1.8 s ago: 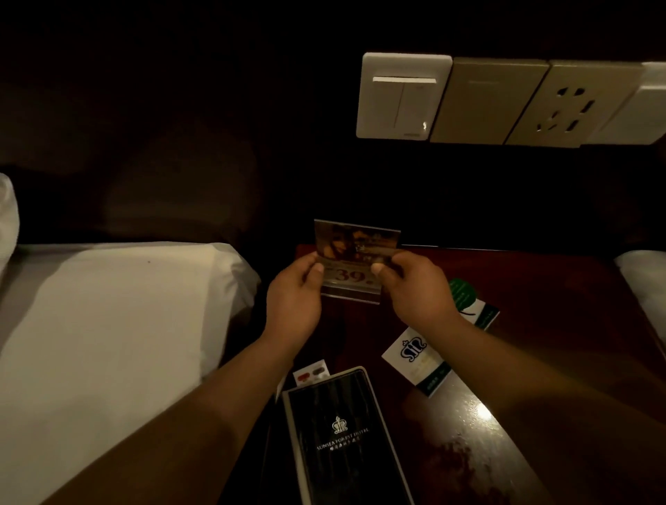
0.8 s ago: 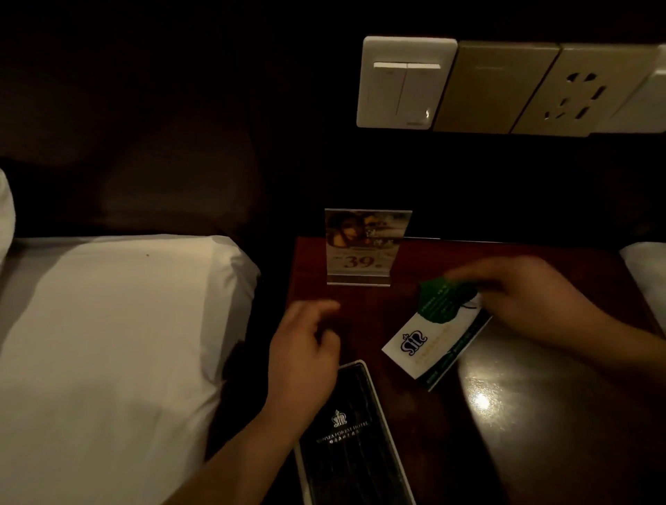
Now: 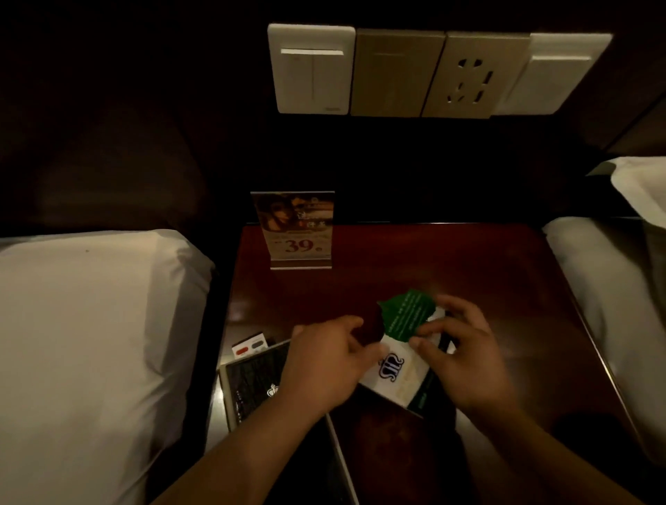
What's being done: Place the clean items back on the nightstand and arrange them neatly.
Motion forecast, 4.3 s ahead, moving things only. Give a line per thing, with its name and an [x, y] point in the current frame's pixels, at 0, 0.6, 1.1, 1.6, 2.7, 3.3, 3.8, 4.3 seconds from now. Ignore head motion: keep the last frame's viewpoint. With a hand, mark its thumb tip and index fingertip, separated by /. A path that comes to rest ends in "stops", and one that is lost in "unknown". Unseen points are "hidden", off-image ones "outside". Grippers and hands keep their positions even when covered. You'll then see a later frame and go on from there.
white hotel card with green leaf: [408, 349] [416, 331] [418, 311] [409, 256] [388, 244] stops
left hand: [388, 340]/[368, 317] [376, 319]/[377, 297] [363, 301]/[360, 278] [290, 265]/[270, 232] [274, 280]/[263, 242] [283, 279]/[274, 242] [284, 282]/[274, 240] [233, 334]/[224, 297]
right hand: [413, 338]/[413, 327] [452, 338]/[459, 315] [459, 318]/[461, 310] [449, 264]/[449, 254] [426, 253]/[428, 237] [434, 257]/[440, 247] [431, 259]/[441, 243] [406, 354]/[409, 337]

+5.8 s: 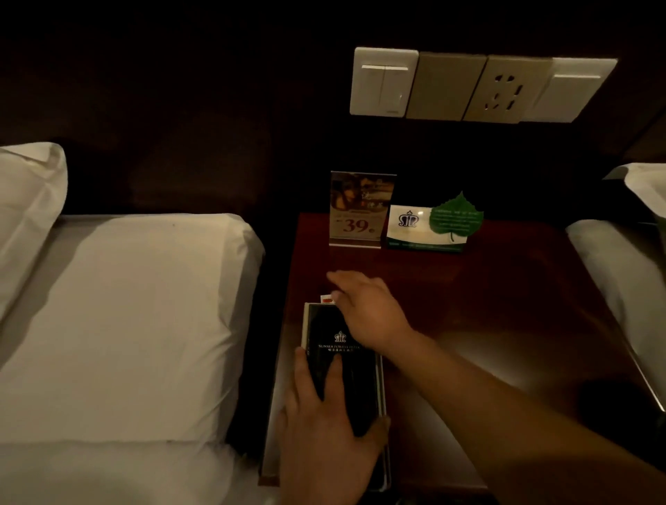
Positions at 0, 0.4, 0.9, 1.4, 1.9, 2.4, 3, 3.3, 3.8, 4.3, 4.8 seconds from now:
black remote holder folder with hotel logo: [348, 383] [346, 385] [328, 382] [321, 392] [314, 398] [320, 397] [324, 396] [345, 394] [352, 397] [356, 394] [356, 390]
white remote control: [328, 300] [331, 299] [357, 374] [361, 355] [353, 362] [353, 363] [352, 361] [353, 341] [355, 312] [357, 312] [349, 309]
left hand: [390, 418]/[335, 344] [405, 437]/[336, 347] [368, 446]/[322, 342] [344, 447]/[311, 350] [331, 442]/[308, 357] [334, 448]/[309, 357] [351, 443]/[312, 355] [391, 438]/[333, 350] [347, 388]/[325, 342] [365, 394]/[314, 339] [407, 435]/[340, 349]
right hand: [335, 289]/[329, 270] [338, 297]/[333, 279] [365, 280]/[356, 278] [369, 306]/[365, 287] [357, 311]/[354, 289] [353, 311]/[348, 289] [410, 361]/[401, 346] [402, 372]/[390, 360] [376, 370]/[374, 366] [379, 330]/[390, 316] [360, 294]/[358, 316]

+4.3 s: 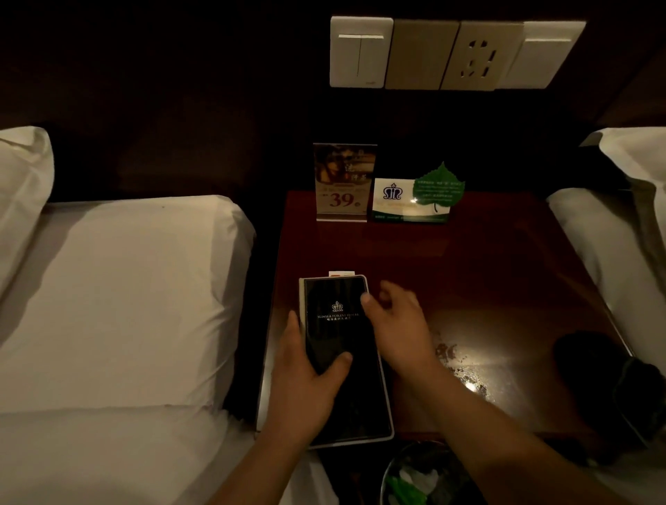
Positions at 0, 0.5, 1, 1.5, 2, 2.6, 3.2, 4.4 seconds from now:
black remote holder folder with hotel logo: [344, 354] [343, 350] [345, 352] [344, 352] [343, 355] [340, 357] [342, 359] [342, 330]
white remote control: [341, 274] [335, 274] [333, 275] [335, 272] [333, 272] [340, 273] [339, 273] [343, 253]
left hand: [352, 350]/[302, 302] [392, 386]/[328, 312] [395, 377]/[332, 311] [346, 372]/[312, 325] [330, 335]/[301, 295] [324, 265]/[321, 260] [317, 283]/[309, 264] [323, 338]/[306, 307]
right hand: [364, 293]/[375, 281] [346, 260]/[345, 283] [364, 274]/[364, 269] [358, 369]/[383, 338] [369, 368]/[378, 349] [364, 345]/[367, 325] [368, 350]/[371, 327] [364, 350]/[362, 334]

